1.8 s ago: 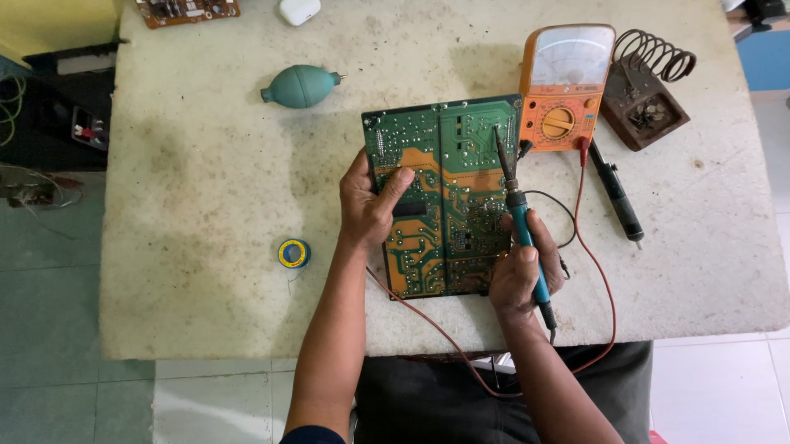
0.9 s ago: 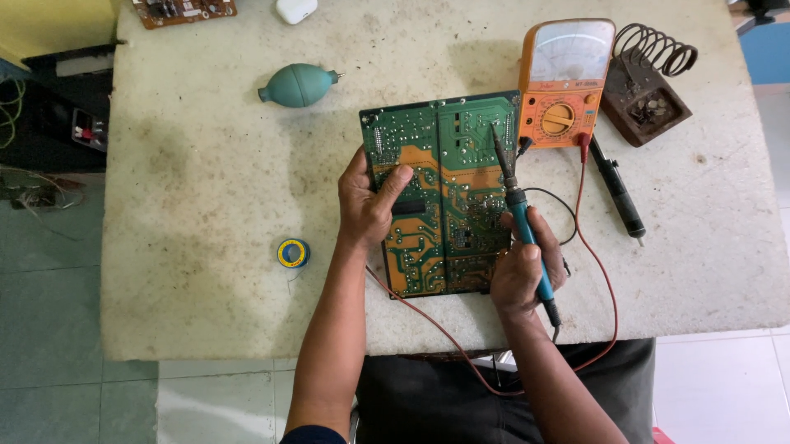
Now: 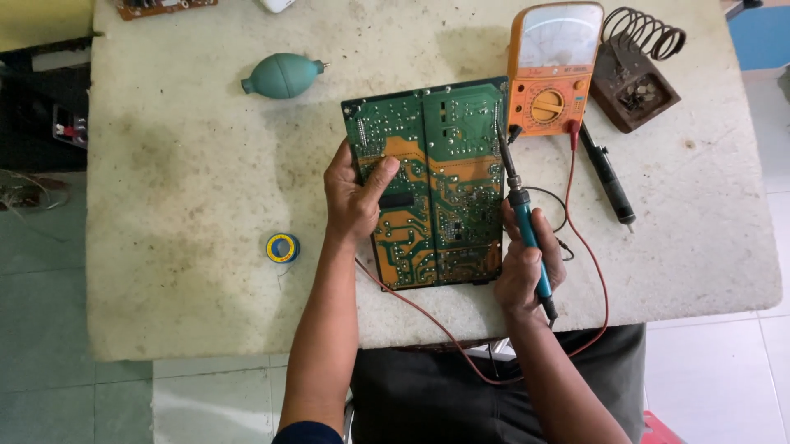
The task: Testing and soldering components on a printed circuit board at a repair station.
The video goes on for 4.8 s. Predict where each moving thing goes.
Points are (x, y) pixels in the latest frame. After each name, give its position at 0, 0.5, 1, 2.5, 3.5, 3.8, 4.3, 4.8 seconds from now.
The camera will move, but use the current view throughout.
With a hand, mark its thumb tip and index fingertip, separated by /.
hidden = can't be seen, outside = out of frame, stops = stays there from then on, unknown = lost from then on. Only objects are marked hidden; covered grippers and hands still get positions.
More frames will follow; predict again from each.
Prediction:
right hand: (536, 250)/(540, 208) (538, 247)/(542, 204) (529, 242)/(533, 203) (534, 246)/(530, 210) (534, 255)/(533, 219) stops

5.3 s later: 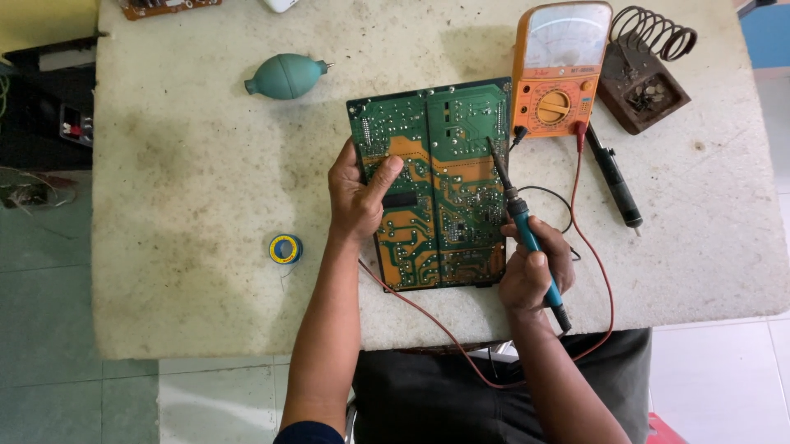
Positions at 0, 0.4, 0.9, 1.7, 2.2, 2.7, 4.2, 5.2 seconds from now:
right hand: (539, 258)/(535, 221) (528, 262)/(522, 226) (524, 258)/(517, 222) (540, 255)/(540, 226) (537, 258)/(537, 229) (536, 258)/(534, 226) (529, 260)/(523, 228) (531, 262)/(525, 231)

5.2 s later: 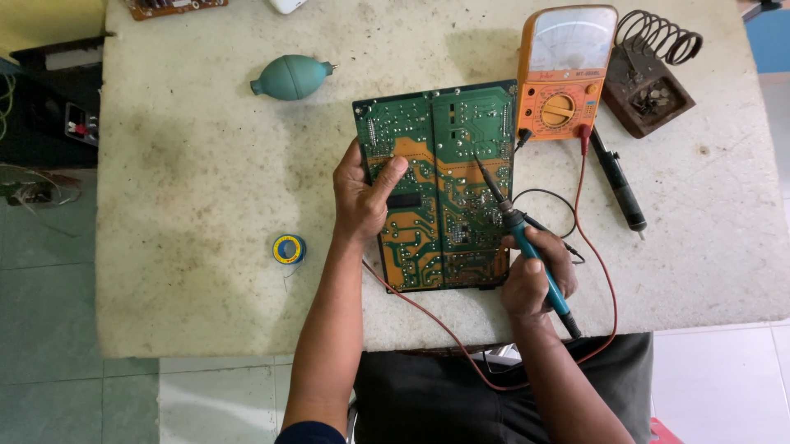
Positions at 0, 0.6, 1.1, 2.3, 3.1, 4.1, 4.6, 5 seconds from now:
green and orange circuit board: (439, 186) (439, 187) (439, 186) (441, 186) (439, 185) (436, 154) stops
left hand: (403, 160)/(395, 143) (404, 161)/(396, 141) (404, 160)/(396, 139) (405, 159)/(398, 139) (405, 160)/(397, 139) (393, 154)/(359, 110) stops
right hand: (534, 264)/(528, 233) (531, 260)/(523, 227) (530, 263)/(522, 231) (521, 259)/(514, 231) (524, 258)/(516, 230) (545, 257)/(540, 223) (532, 248)/(526, 216) (531, 244)/(523, 216)

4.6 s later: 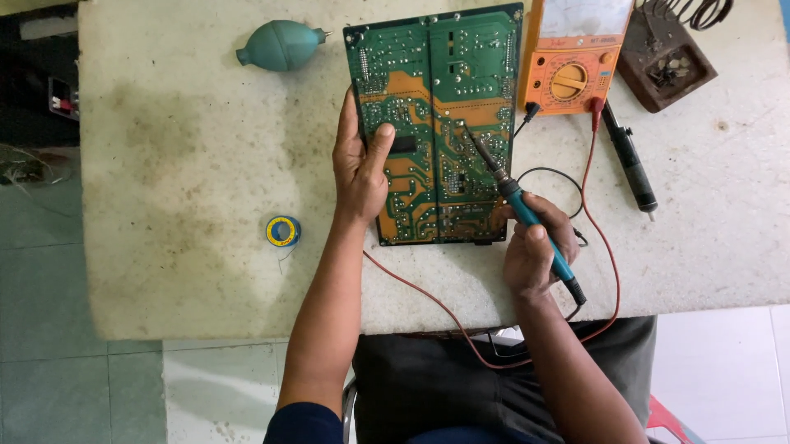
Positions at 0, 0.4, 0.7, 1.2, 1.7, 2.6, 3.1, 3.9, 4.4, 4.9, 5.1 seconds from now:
green and orange circuit board: (436, 130) (436, 129) (437, 129) (432, 133) (434, 132) (433, 133) (433, 133) (430, 129) (420, 118) stops
teal soldering iron: (525, 212) (523, 213) (522, 212) (509, 214) (503, 220) (500, 217) (501, 216) (517, 216) (540, 208) (769, 103) (789, 102)
left hand: (390, 129)/(352, 85) (386, 129)/(354, 86) (385, 129)/(353, 87) (393, 137)/(344, 93) (394, 134)/(345, 89) (396, 136)/(355, 91) (397, 135)/(355, 92) (404, 143)/(346, 87) (394, 127)/(333, 79) (399, 124)/(348, 69) (397, 123)/(346, 69)
right hand: (535, 231)/(530, 196) (534, 226)/(527, 197) (532, 225)/(525, 196) (513, 226)/(508, 197) (503, 233)/(498, 202) (500, 227)/(497, 202) (502, 226)/(499, 200) (522, 234)/(528, 194) (536, 221)/(546, 198) (764, 109)/(770, 88) (789, 95)/(786, 85)

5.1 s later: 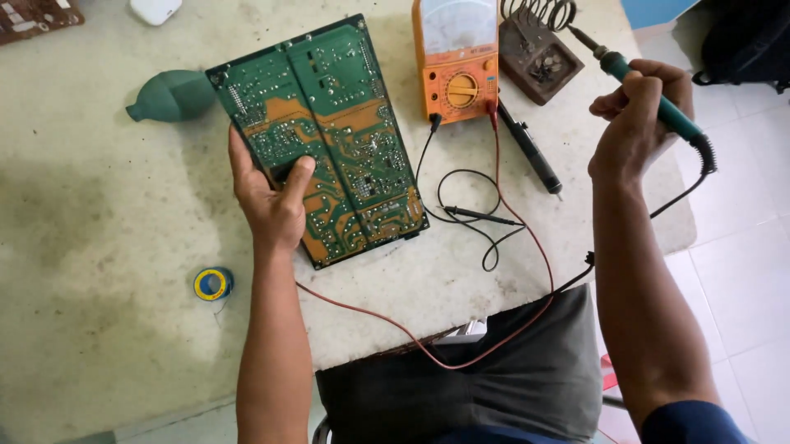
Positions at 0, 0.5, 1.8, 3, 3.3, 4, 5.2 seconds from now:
green and orange circuit board: (328, 146) (329, 146) (331, 144) (345, 138) (339, 141) stops
teal soldering iron: (634, 84) (589, 69) (580, 63) stops
green rubber blower bulb: (173, 96) (173, 96) (173, 96) (198, 88) (133, 137) (437, 59) (367, 93)
left hand: (306, 156)/(243, 112) (305, 158)/(241, 116) (309, 164)/(234, 124) (311, 158)/(268, 143) (305, 163)/(283, 162) (310, 160)/(246, 113) (314, 158)/(244, 119)
right hand: (633, 78)/(630, 70) (585, 73)/(587, 62) (456, 132)/(457, 122) (199, 131)/(147, 95) (140, 148)/(103, 116) (400, 88)/(447, 30) (339, 115)/(359, 84)

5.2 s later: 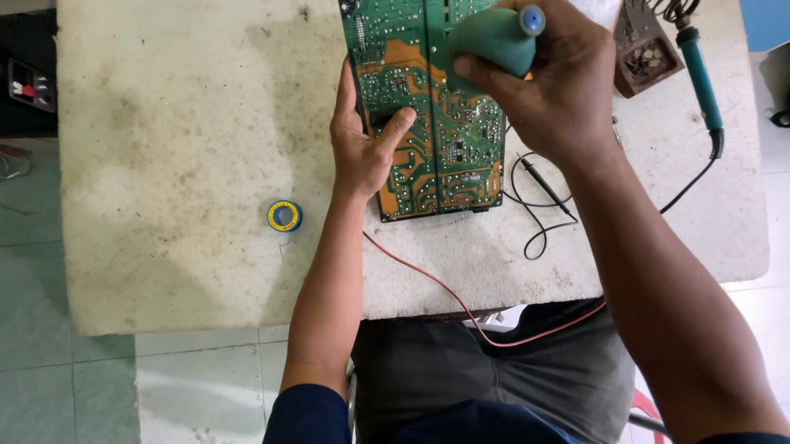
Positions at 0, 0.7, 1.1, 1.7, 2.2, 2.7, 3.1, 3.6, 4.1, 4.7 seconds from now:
teal soldering iron: (695, 62) (695, 62) (695, 62) (695, 62) (695, 62) (695, 62) (695, 62) (695, 62) (699, 56) (763, 110)
green rubber blower bulb: (494, 47) (510, 51) (560, 89) (585, 121) (604, 144) (636, 128) (638, 95) (630, 81) (634, 90) (634, 90)
right hand: (460, 64)/(492, 34) (474, 70)/(514, 37) (524, 94)/(569, 77) unknown

